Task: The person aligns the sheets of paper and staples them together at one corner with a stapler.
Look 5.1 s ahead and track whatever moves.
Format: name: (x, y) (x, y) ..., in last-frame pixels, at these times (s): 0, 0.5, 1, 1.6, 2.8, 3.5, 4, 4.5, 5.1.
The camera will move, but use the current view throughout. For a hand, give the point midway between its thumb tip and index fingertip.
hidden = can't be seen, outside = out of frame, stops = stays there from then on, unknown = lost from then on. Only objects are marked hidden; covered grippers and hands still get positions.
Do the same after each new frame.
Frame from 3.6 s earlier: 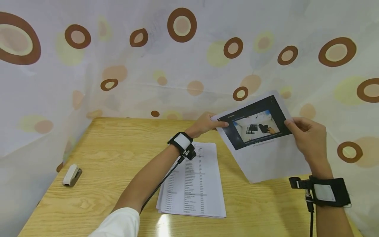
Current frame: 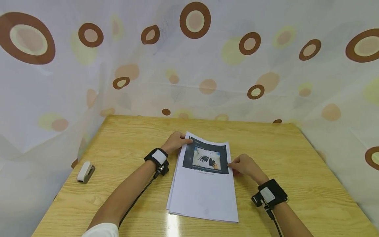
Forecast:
sheet of paper with dark printed picture: (204, 176) (204, 177) (202, 175) (202, 175) (202, 177) (202, 174) (207, 168) (210, 160) (217, 142)
stack of printed white papers: (203, 178) (203, 178) (201, 177) (202, 176) (203, 177) (202, 175) (207, 168) (210, 160) (217, 143)
left hand: (193, 142) (184, 134) (188, 144) (188, 140) (182, 147) (187, 152) (190, 145) (191, 141) (192, 139)
right hand: (232, 166) (235, 167) (229, 168) (230, 152) (232, 161) (232, 162) (232, 157) (238, 147) (244, 143)

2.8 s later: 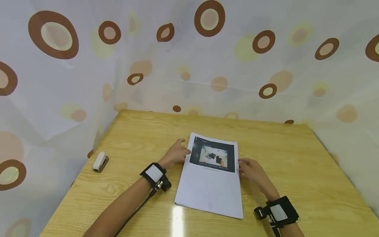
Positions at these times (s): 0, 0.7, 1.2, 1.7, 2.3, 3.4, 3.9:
sheet of paper with dark printed picture: (211, 173) (211, 171) (216, 164) (220, 157) (228, 139) (226, 140) hidden
stack of printed white papers: (211, 174) (211, 171) (216, 165) (220, 157) (228, 140) (226, 142) hidden
left hand: (192, 144) (196, 149) (201, 142) (202, 137) (203, 135) (201, 140) unknown
right hand: (241, 159) (242, 160) (242, 155) (248, 145) (255, 141) (252, 142) unknown

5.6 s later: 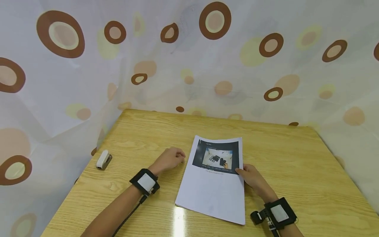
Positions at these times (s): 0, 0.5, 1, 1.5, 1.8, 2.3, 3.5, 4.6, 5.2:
small white stapler: (104, 160) (104, 160) (106, 160) (108, 160) (108, 161) (109, 160) (151, 145) (183, 148) (189, 145)
left hand: (188, 155) (144, 138) (118, 145) (116, 150) (115, 155) (116, 156) (155, 146) (185, 147) (190, 146)

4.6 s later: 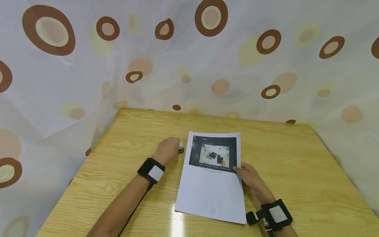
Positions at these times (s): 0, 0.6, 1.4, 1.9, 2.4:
small white stapler: (179, 147) (185, 144) (189, 146) (190, 142) hidden
left hand: (182, 147) (186, 145) (191, 147) (193, 142) unknown

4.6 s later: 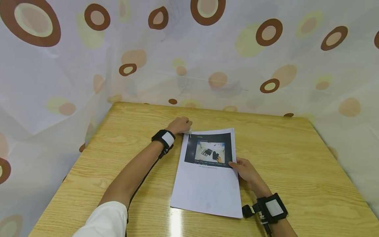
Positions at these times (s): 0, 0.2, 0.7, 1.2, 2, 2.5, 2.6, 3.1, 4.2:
left hand: (194, 124) (196, 125) (197, 123) (198, 122) (198, 122) (198, 123) (199, 123) (199, 124) (194, 134)

